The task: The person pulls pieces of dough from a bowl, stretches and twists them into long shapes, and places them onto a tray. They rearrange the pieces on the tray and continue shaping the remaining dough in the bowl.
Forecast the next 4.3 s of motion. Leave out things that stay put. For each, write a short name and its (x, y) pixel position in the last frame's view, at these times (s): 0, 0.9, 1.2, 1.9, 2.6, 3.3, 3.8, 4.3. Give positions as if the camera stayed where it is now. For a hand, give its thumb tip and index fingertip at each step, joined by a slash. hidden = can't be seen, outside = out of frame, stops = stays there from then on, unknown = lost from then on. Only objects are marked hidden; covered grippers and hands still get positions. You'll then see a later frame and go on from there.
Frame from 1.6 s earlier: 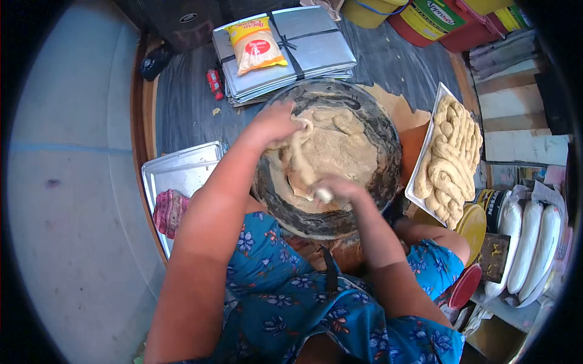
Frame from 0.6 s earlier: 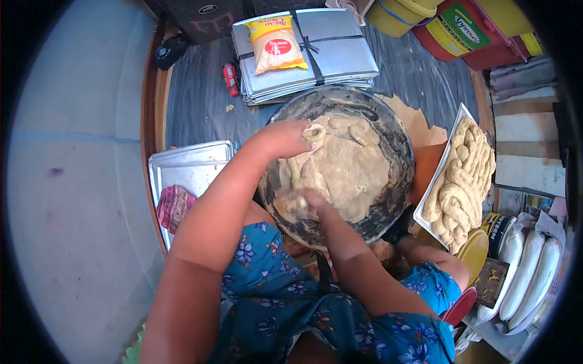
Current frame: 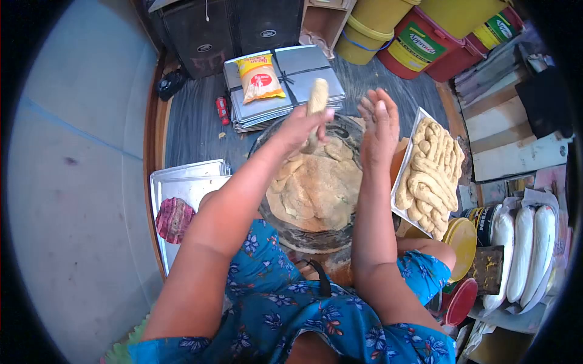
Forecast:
long dough rope: (315, 114) (330, 139) (355, 196) (429, 136) (454, 164) (443, 166) stops
right hand: (371, 104)/(375, 92) (357, 233)/(359, 225) (387, 225)/(388, 215) (461, 182)/(462, 171) (479, 175)/(473, 173) (463, 184)/(460, 187) (462, 184)/(461, 186) (455, 183)/(457, 175)

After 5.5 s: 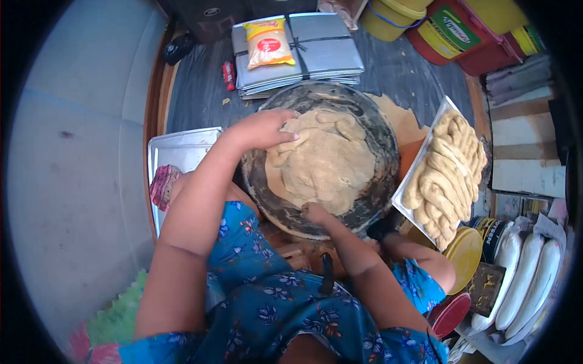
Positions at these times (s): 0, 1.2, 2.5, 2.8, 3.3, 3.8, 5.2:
left hand: (296, 140)/(294, 116) (330, 170)/(328, 143) (359, 171)/(356, 148) unknown
right hand: (302, 216)/(302, 209) (471, 160)/(468, 152) (485, 149)/(484, 141) (491, 168)/(489, 162) (480, 160)/(478, 147) (422, 154)/(431, 139) (291, 142)/(288, 136)

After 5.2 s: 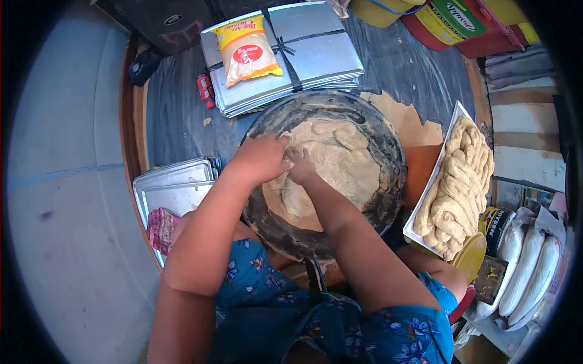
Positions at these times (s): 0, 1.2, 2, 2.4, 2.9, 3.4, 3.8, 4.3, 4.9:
dough strip with a thick curled end: (286, 164) (273, 137) (307, 143) (292, 148) (326, 140) (308, 206) (315, 206) (318, 199) (298, 215)
flat stretchy dough piece: hidden hidden hidden hidden hidden (370, 221) (359, 189) (362, 178) (360, 198)
left hand: (288, 166)/(286, 141) (292, 111)/(287, 100) (327, 149)/(315, 99) (303, 126)/(298, 92) (319, 138)/(314, 106) (301, 208)/(285, 190) (302, 196)/(295, 172) (308, 183)/(302, 158) (298, 195)/(296, 166)
right hand: (287, 164)/(283, 155) (265, 188)/(271, 165) (333, 151)/(334, 117) (304, 159)/(308, 142) (407, 120)/(403, 120) (303, 234)/(298, 219) (362, 170)/(370, 163) (359, 165)/(366, 154) (360, 208)/(364, 199)

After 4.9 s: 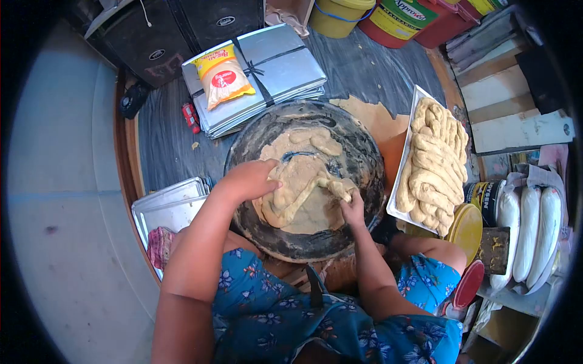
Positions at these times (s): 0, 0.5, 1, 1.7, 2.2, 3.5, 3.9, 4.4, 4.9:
dough strip with a thick curled end: (285, 212) (286, 218) (292, 214) (272, 197) stops
flat stretchy dough piece: (339, 187) (342, 207) (348, 204) (345, 198) (342, 193) (342, 193) (315, 209) (323, 202) (298, 186)
left hand: (278, 185)/(274, 163) (287, 198)/(283, 175) (304, 214)/(299, 197) (327, 208)/(324, 202) (319, 228)/(322, 218) (353, 229)/(340, 227) (335, 215)/(335, 217) (212, 209)/(239, 226) (258, 197)/(247, 195)
right hand: (343, 199)/(345, 191) (345, 236)/(345, 222) (337, 230)/(345, 217) (341, 208)/(339, 207) (373, 189)/(364, 183) (344, 183)/(343, 181) (306, 216)/(297, 218) (405, 204)/(384, 201) (314, 230)/(314, 229)

